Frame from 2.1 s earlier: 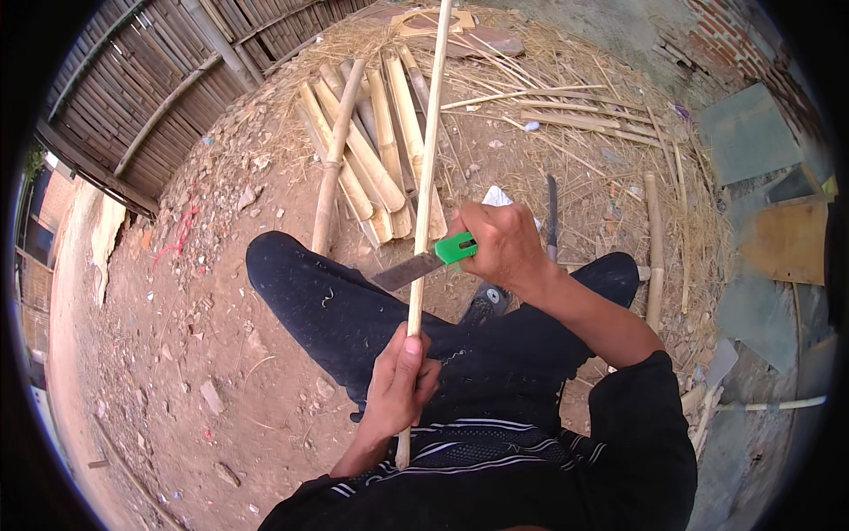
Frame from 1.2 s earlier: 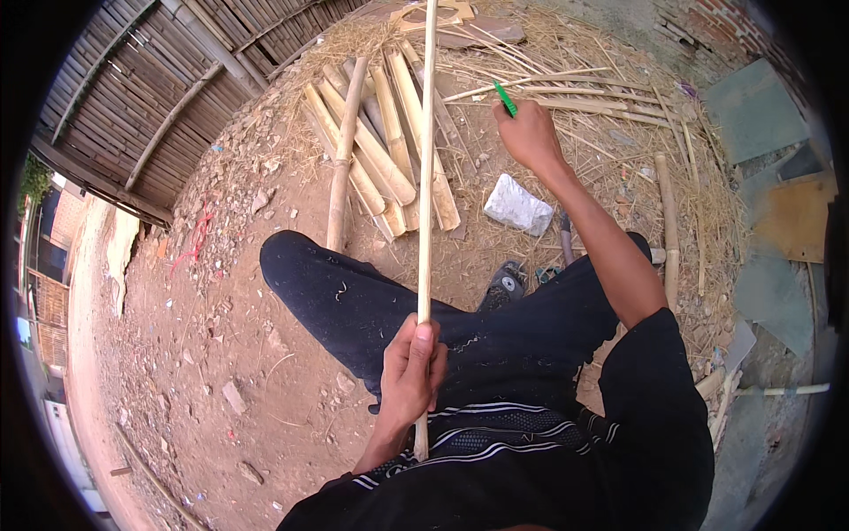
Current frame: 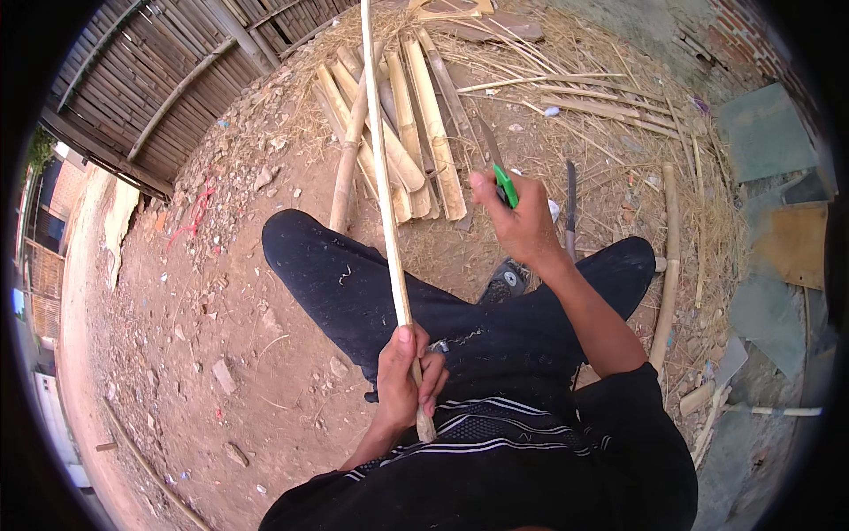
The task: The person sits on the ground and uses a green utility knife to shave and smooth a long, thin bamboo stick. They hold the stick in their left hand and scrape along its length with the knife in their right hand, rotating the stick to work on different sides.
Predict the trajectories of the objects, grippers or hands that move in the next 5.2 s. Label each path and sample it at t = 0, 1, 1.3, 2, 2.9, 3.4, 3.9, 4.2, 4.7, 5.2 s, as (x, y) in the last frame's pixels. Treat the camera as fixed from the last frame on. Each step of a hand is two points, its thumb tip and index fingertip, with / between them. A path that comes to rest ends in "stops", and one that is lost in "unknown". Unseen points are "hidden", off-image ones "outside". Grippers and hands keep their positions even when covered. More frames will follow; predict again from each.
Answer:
long thin bamboo stick: (382, 179) (389, 162) (425, 171) (459, 186) (463, 203) (418, 210) (405, 207) (478, 187) (465, 238) (443, 229)
green utility knife: (501, 179) (514, 124) (455, 277) (472, 297) (477, 295) (521, 183) (457, 164) (528, 167) (485, 197) (446, 275)
left hand: (398, 326)/(422, 353) (445, 356)/(415, 363) (456, 342)/(433, 347) (461, 345)/(446, 339) (456, 357)/(449, 338) (442, 348)/(432, 339) (438, 347)/(434, 337) (467, 339)/(461, 332) (453, 329)/(440, 297) (405, 284)/(394, 268)
right hand: (471, 177)/(480, 196) (522, 138)/(525, 145) (466, 248)/(480, 248) (483, 286)/(491, 278) (485, 299)/(501, 282) (519, 194)/(536, 203) (483, 190)/(495, 199) (499, 174)/(503, 204) (466, 215)/(481, 242) (451, 294)/(469, 283)

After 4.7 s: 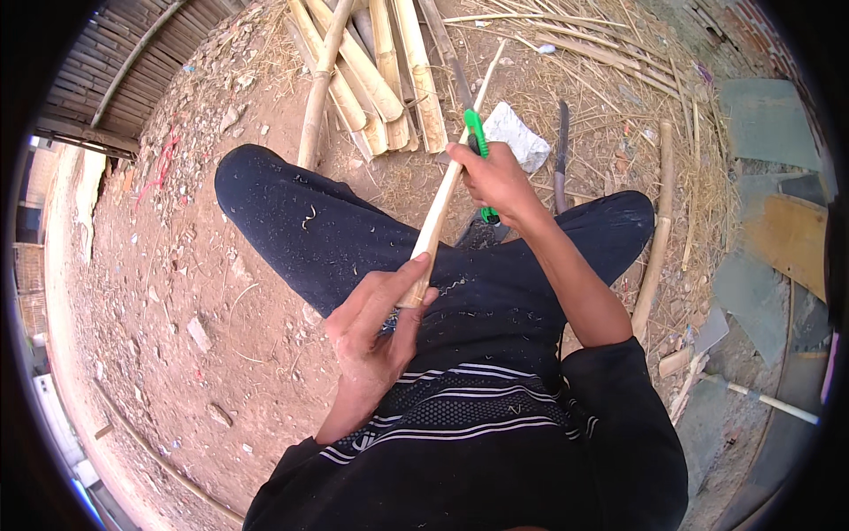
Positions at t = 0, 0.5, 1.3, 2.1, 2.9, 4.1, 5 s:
long thin bamboo stick: (450, 177) (424, 166) (430, 143) (408, 106) (436, 110) (435, 96) (443, 61)
green utility knife: (474, 129) (426, 223) (477, 131) (366, 139) (435, 152) (412, 136) (466, 118)
left hand: (436, 290)/(419, 252) (375, 236)/(361, 215) (358, 208)/(350, 189) (283, 169)/(287, 153) (336, 167)/(334, 147) (292, 162)/(280, 148) (288, 96)/(279, 97)
right hand: (450, 149)/(467, 181) (432, 246)/(454, 232) (475, 150)/(490, 150) (388, 156)/(407, 150) (446, 173)/(471, 171) (449, 141)/(459, 145) (474, 128)/(484, 140)

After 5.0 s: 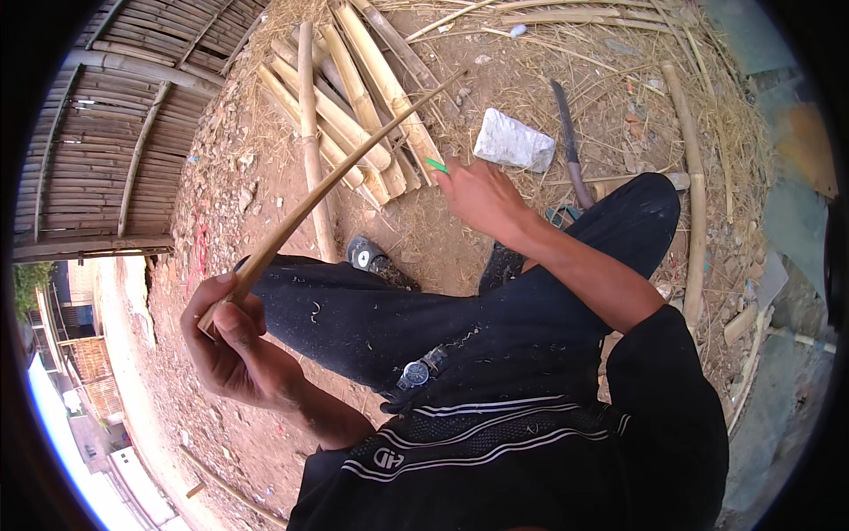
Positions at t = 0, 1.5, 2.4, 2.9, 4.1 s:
long thin bamboo stick: (336, 175) (312, 197) (303, 184) (281, 187) (203, 221)
green utility knife: (434, 165) (388, 180) (448, 130) (433, 134) (306, 224)
left hand: (210, 318)/(216, 290) (134, 446)/(126, 392) (109, 406)/(112, 353) (100, 393)/(105, 341) (62, 310)/(79, 285)
right hand: (444, 174)/(462, 179) (412, 180)/(425, 180) (443, 136)/(454, 145) (437, 148)/(449, 156) (329, 242)/(338, 219)

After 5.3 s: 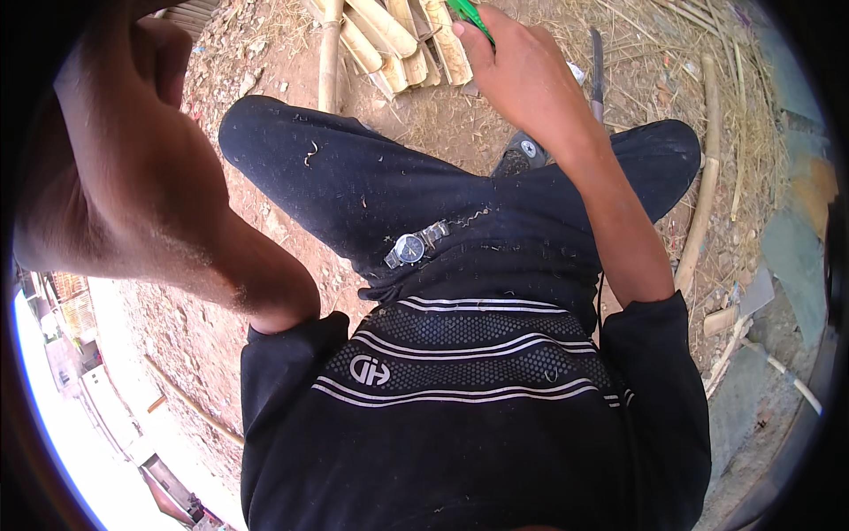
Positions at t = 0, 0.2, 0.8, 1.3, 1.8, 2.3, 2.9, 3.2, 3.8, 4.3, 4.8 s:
long thin bamboo stick: outside (173, 8) (332, 3) (325, 15) (305, 15) (322, 18) (330, 19) (333, 17) outside (330, 0) (320, 4)
green utility knife: (463, 11) (462, 15) (437, 19) (440, 33) (388, 64) (432, 43) (399, 57) (380, 55) (480, 39) (500, 38) (401, 25)
right hand: (472, 26)/(481, 22) (458, 23)/(468, 21) (447, 52)/(456, 44) (430, 65)/(446, 66) (416, 73)/(429, 75) (429, 70)/(444, 71) (419, 72)/(430, 70) (410, 68)/(417, 61) (462, 52)/(470, 54) (494, 53)/(500, 54) (428, 40)/(432, 40)

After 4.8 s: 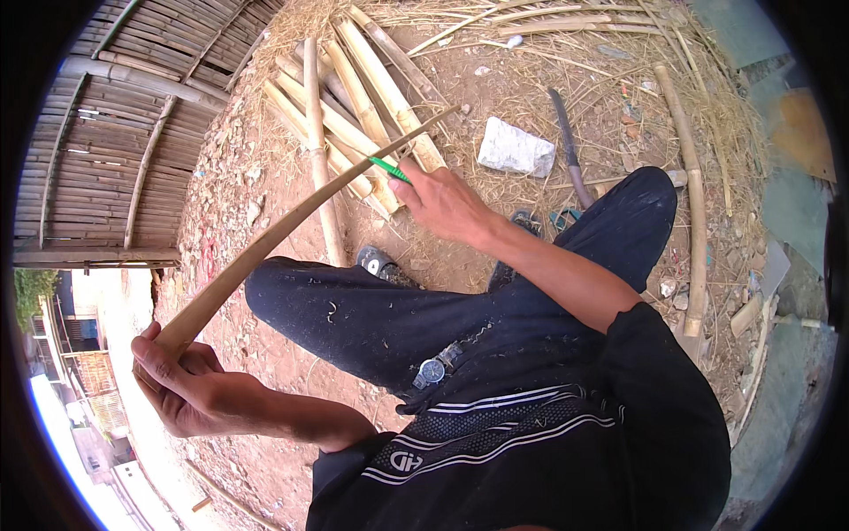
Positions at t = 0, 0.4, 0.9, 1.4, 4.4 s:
long thin bamboo stick: (312, 203) (312, 187) (323, 181) (323, 180) (289, 154)
green utility knife: (385, 166) (395, 156) (419, 140) (414, 136) (424, 141)
left hand: (134, 332)/(158, 317) (122, 319)/(139, 304) (122, 318)/(141, 298) (118, 335)/(134, 309) unknown
right hand: (411, 179)/(415, 173) (406, 171)/(414, 181) (425, 151)/(435, 161) (421, 146)/(431, 158) (452, 146)/(449, 153)

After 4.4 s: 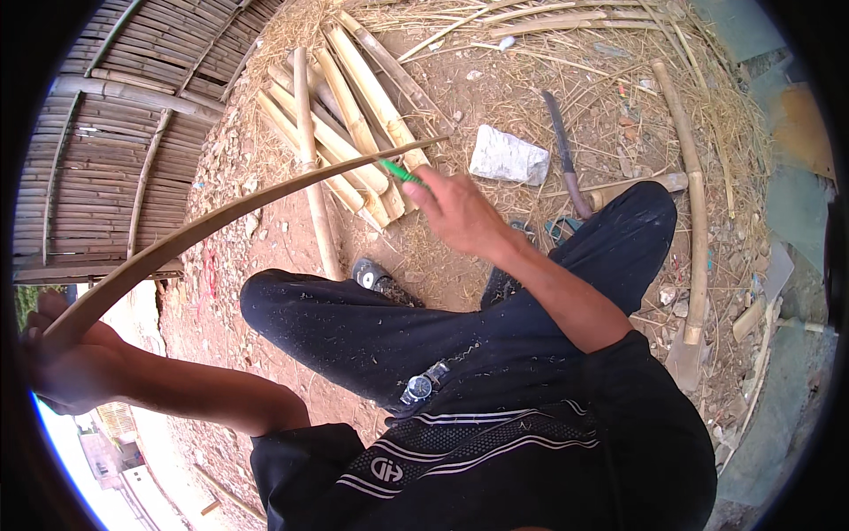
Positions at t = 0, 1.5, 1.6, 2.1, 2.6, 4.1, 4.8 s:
long thin bamboo stick: (259, 199) (228, 306) (229, 332) (279, 416) (288, 447) (300, 420) (290, 412)
green utility knife: (395, 170) (334, 246) (269, 375) (367, 347) (390, 350) (378, 364) (363, 353)
right hand: (424, 174)/(424, 179) (353, 273)/(369, 269) (309, 378)/(316, 353) (380, 386)/(393, 373) (405, 374)/(405, 347) (395, 398)/(389, 371) (378, 378)/(384, 354)

